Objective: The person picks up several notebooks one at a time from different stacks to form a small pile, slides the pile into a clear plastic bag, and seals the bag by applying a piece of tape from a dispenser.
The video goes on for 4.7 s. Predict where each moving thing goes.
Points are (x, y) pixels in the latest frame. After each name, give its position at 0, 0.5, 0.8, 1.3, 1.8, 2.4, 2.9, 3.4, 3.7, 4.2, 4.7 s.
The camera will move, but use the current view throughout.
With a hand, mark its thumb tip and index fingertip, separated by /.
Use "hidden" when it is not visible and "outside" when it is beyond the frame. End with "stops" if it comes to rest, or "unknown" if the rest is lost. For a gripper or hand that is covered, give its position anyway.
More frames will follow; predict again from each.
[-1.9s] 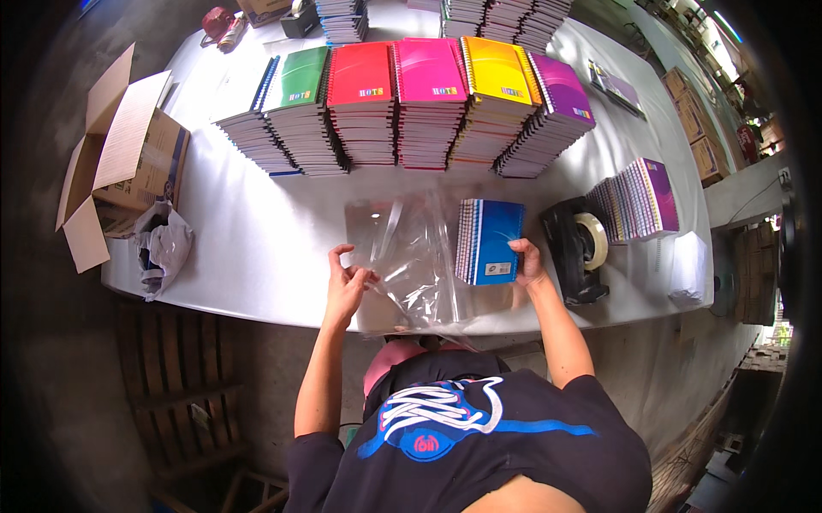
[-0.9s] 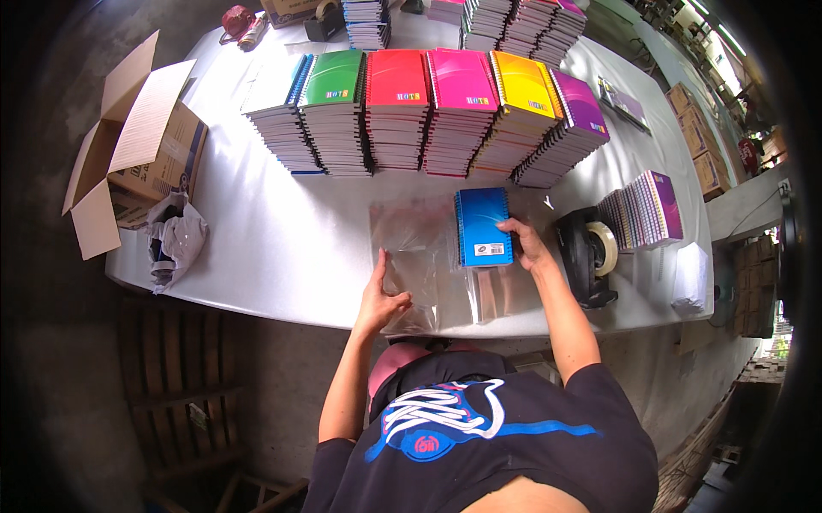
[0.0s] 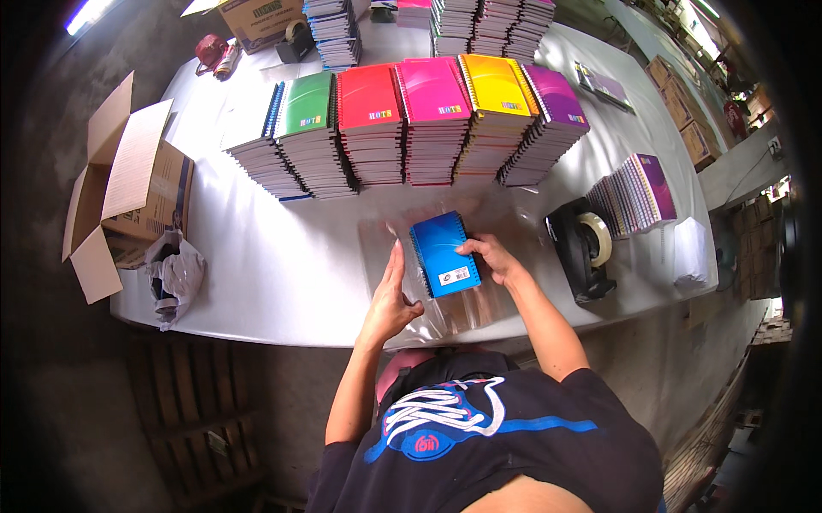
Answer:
clear plastic wrapper: (443, 276) (444, 274) (443, 276) (464, 274) (478, 264) (462, 267) (450, 268) stops
left hand: (415, 305)/(398, 240) (475, 307)/(449, 223) (473, 291)/(438, 224) (447, 279)/(440, 244) (447, 279)/(442, 245) (447, 273)/(458, 240) (446, 275)/(457, 246) (443, 268)/(458, 243) (452, 274)/(438, 237) (468, 278)/(443, 229) (448, 264)/(439, 232)
right hand: (459, 249)/(452, 248) (450, 255)/(465, 226) (449, 257)/(465, 225) (490, 252)/(516, 236) (511, 262)/(519, 260) (475, 253)/(468, 247) (464, 238)/(451, 191) (470, 242)/(438, 228) (467, 243)/(454, 238) (459, 254)/(431, 227) (459, 286)/(439, 222)

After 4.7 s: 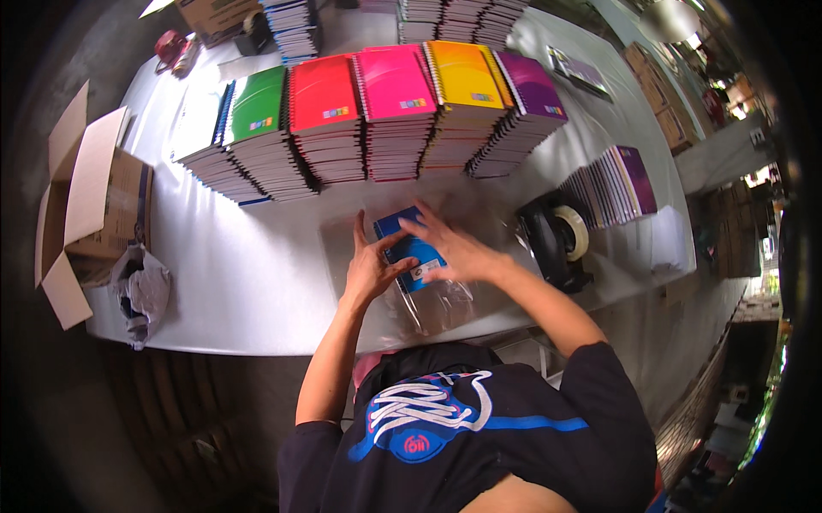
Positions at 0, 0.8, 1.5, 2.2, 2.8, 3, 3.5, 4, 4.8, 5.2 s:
small pile of spiral notebooks with blue back cover: (411, 249) (407, 247) (414, 249) (405, 254) (412, 264) (408, 266) (409, 262) (405, 261) (401, 264) (409, 263)
clear plastic wrapper: (421, 267) (420, 270) (424, 271) (408, 256) (413, 271) stops
left hand: (416, 264)/(405, 230) (406, 261)/(394, 225) (417, 263)/(405, 224) (417, 269)/(350, 236) (449, 311)/(356, 244) (443, 317)/(351, 246) (396, 307)/(409, 275) (397, 326)/(408, 287) (401, 311)/(406, 262) (376, 318)/(407, 269)
right hand: (429, 286)/(404, 222) (587, 276)/(581, 279) (426, 251)/(413, 187) (415, 264)/(429, 207) (404, 298)/(442, 216) (405, 308)/(430, 224) (430, 299)/(435, 255) (435, 290)/(411, 271) (432, 292)/(409, 270) (582, 271)/(585, 268)

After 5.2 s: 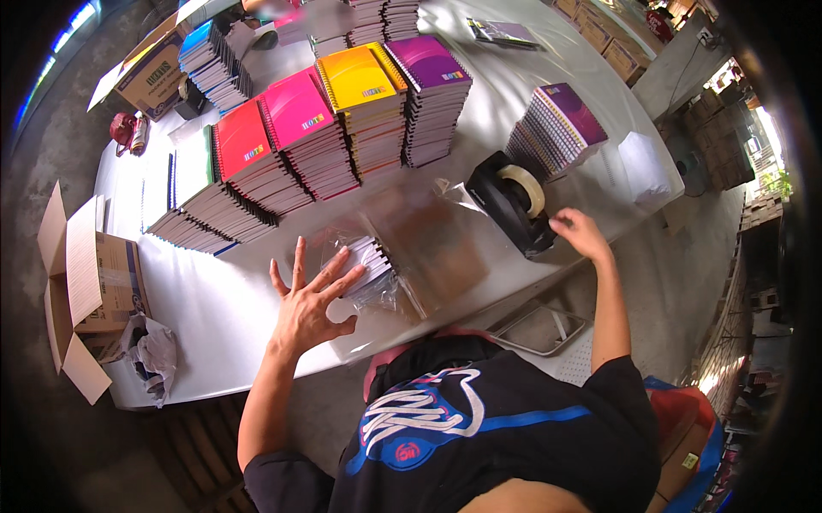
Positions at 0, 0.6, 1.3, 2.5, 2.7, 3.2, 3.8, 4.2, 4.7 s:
left hand: (350, 325)/(363, 271) (343, 321)/(362, 270) (346, 333)/(370, 276) (362, 275)/(307, 235) (358, 260)/(332, 235) (349, 248)/(346, 244) (369, 290)/(341, 248) (367, 289)/(369, 280) (361, 286)/(363, 284)
right hand: (551, 224)/(554, 221) (560, 222)/(556, 229) (457, 243)/(435, 222) (371, 267)/(365, 254) (365, 256)/(353, 223) (362, 254)/(362, 246) (363, 258)/(360, 254) (524, 205)/(520, 199) (571, 229)/(566, 245)

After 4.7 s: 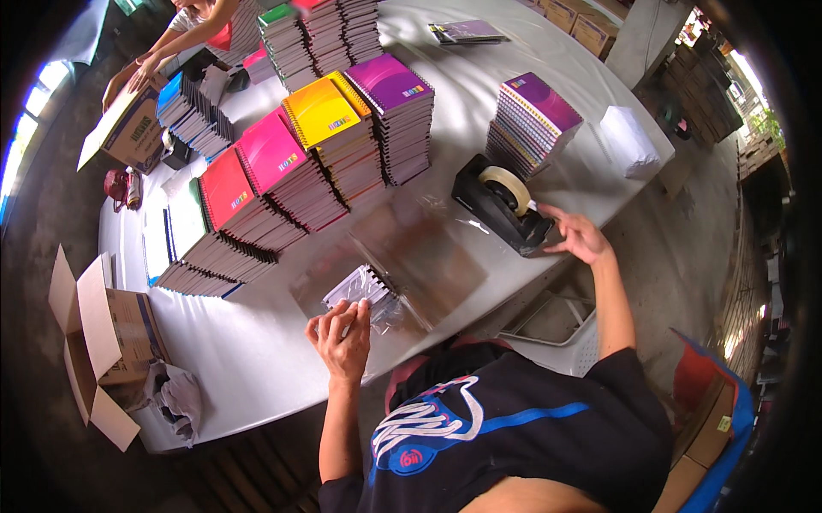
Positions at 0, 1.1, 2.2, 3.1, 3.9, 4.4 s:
left hand: (364, 308)/(364, 306) (374, 313)/(358, 298) (382, 330)/(325, 296) (387, 357)/(353, 325) (361, 352)/(369, 310) (357, 358)/(371, 310)
right hand: (564, 218)/(562, 235) (368, 296)/(373, 319) (391, 329)/(369, 272) (414, 325)/(382, 309) (357, 237)/(349, 232) (538, 218)/(540, 226)

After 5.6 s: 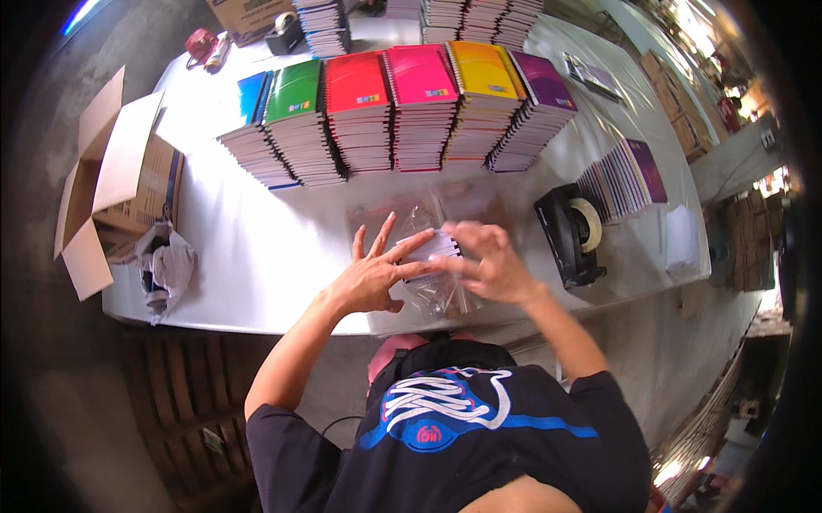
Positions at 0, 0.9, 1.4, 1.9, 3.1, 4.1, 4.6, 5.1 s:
small pile of spiral notebooks with blue back cover: (430, 255) (432, 257) (419, 268) (420, 260) (426, 261) (453, 275) (672, 158) (650, 160)
clear plastic wrapper: (432, 260) (431, 253) (419, 268) (421, 263) (428, 264) (453, 275) (672, 158) (650, 160)
left hand: (389, 309)/(437, 270) (419, 247)/(415, 239) (417, 282)/(404, 225) (406, 292)/(424, 277) (414, 291)/(419, 276) (425, 325)/(463, 322) (451, 295)/(446, 249) (447, 280)/(422, 246)
right hand: (467, 272)/(440, 247) (428, 251)/(425, 236) (437, 259)/(428, 250) (590, 256)/(593, 259) (437, 270)/(423, 288) (485, 286)/(467, 270) (688, 166)/(678, 155) (636, 266)/(646, 248)

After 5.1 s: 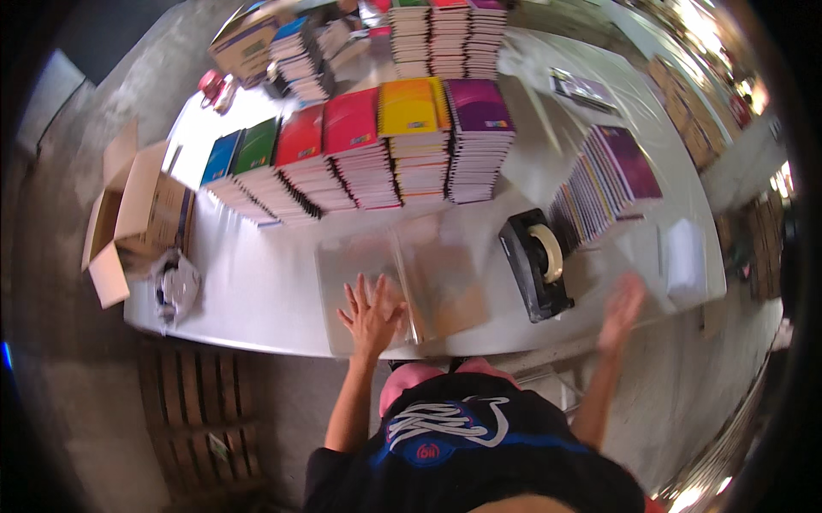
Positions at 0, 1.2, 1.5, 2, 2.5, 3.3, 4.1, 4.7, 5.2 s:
black tape dispenser: (536, 264) (502, 267) (484, 277) (489, 271) (304, 248) stops
blue spiral notebooks: hidden hidden (231, 153) (231, 153) (231, 153) (235, 164) (220, 264) (244, 252) (234, 237)
green spiral notebooks: (257, 145) (257, 145) (257, 145) (257, 145) (257, 145) (257, 145) (257, 144) (222, 165) (252, 256)
left hand: (410, 310)/(387, 277) (393, 324)/(388, 289) (407, 332)/(412, 296) (449, 321)/(454, 286) (257, 261)/(232, 241) (212, 213)/(217, 199) (208, 271)/(229, 256) (219, 257)/(259, 249) (245, 269)/(266, 252)
right hand: (613, 295)/(632, 272) (496, 289)/(534, 293) (466, 302)/(503, 315) (478, 294)/(514, 307) (339, 244)/(344, 209) (251, 177)/(238, 168) (278, 187)/(249, 146) (246, 183)/(229, 169) (358, 166)/(329, 126)

